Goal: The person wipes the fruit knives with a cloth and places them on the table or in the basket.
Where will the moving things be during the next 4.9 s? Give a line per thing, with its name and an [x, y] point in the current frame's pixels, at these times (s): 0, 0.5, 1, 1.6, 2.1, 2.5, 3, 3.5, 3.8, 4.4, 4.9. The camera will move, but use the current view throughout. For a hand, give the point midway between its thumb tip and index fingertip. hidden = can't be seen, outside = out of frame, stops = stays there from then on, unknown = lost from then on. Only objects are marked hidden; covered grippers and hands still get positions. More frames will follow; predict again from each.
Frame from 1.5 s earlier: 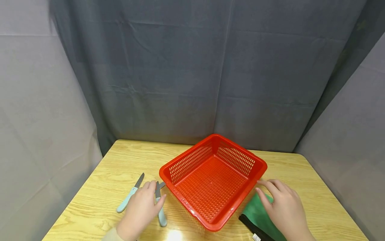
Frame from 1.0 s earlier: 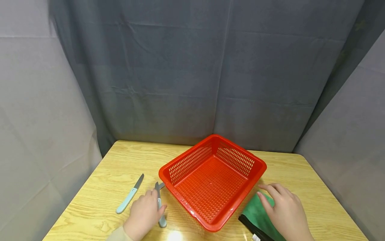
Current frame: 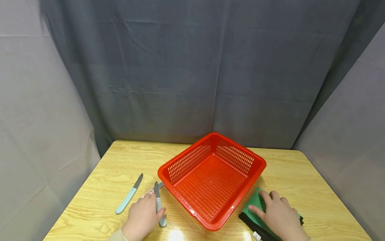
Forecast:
light blue-handled fruit knife: [159, 203] [159, 203] [159, 203] [159, 203] [159, 203] [160, 203] [160, 202] [158, 200] [156, 200] [147, 192] [141, 182]
green cloth with black trim: [262, 214] [262, 214] [263, 215] [265, 217] [265, 218] [264, 219] [263, 220] [263, 220] [266, 220] [273, 216] [279, 212]
left hand: [167, 201] [167, 204] [168, 208] [169, 208] [169, 205] [170, 206] [170, 208] [165, 208] [162, 207] [154, 198] [146, 190]
right hand: [258, 197] [258, 196] [259, 199] [260, 202] [257, 204] [256, 204] [254, 203] [255, 203] [259, 202] [266, 198] [273, 192]

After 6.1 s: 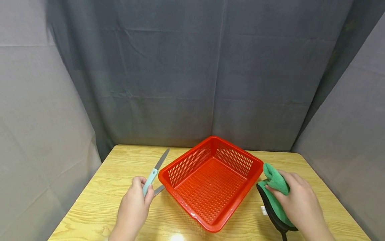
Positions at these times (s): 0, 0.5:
light blue-handled fruit knife: [152, 175] [163, 176]
green cloth with black trim: [277, 199] [267, 195]
left hand: [155, 182] [166, 184]
right hand: [274, 179] [263, 178]

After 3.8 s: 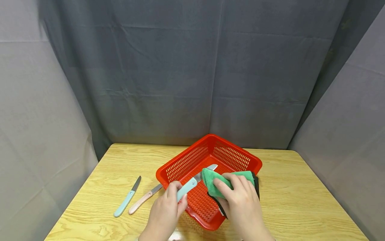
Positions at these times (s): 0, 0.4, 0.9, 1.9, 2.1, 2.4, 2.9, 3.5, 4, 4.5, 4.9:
green cloth with black trim: [229, 186] [236, 183] [231, 184] [223, 188] [223, 188] [226, 186] [232, 182] [236, 179] [230, 180] [222, 184] [223, 183]
right hand: [220, 187] [226, 182] [222, 185] [213, 191] [213, 191] [215, 189] [221, 183] [227, 179] [221, 183] [214, 188] [214, 188]

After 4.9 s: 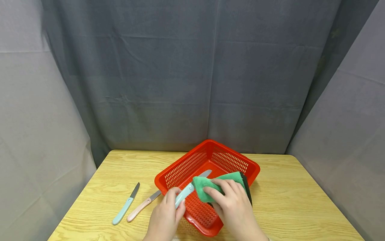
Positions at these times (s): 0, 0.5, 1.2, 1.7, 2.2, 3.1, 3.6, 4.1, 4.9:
light blue-handled fruit knife: [188, 189] [189, 190] [186, 188] [187, 189] [189, 189] [182, 185] stops
green cloth with black trim: [221, 188] [231, 184] [228, 185] [221, 189] [224, 188] [243, 181] [241, 181] stops
right hand: [212, 193] [220, 186] [218, 187] [212, 193] [214, 190] [233, 178] [232, 179] [231, 180] [228, 181]

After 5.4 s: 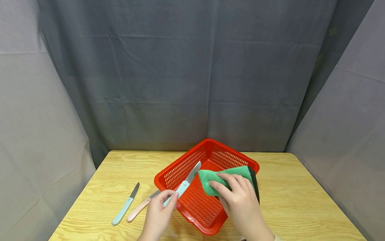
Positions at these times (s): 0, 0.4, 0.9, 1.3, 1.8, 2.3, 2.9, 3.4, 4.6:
light blue-handled fruit knife: [183, 186] [186, 188] [187, 188] [187, 189] [188, 190] [186, 189] [188, 191] stops
green cloth with black trim: [227, 183] [223, 184] [223, 185] [226, 183] [231, 182] [230, 182] [219, 188] [223, 187] [223, 186]
right hand: [218, 186] [214, 189] [213, 191] [217, 187] [222, 182] [220, 184] [210, 192] [213, 191] [213, 190]

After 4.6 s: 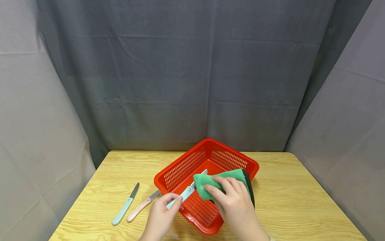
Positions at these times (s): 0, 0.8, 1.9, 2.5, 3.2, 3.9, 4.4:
green cloth with black trim: [223, 185] [221, 187] [225, 184] [216, 190] [218, 189] [225, 185] [230, 184]
right hand: [213, 190] [212, 192] [214, 187] [207, 195] [209, 193] [215, 188] [220, 184]

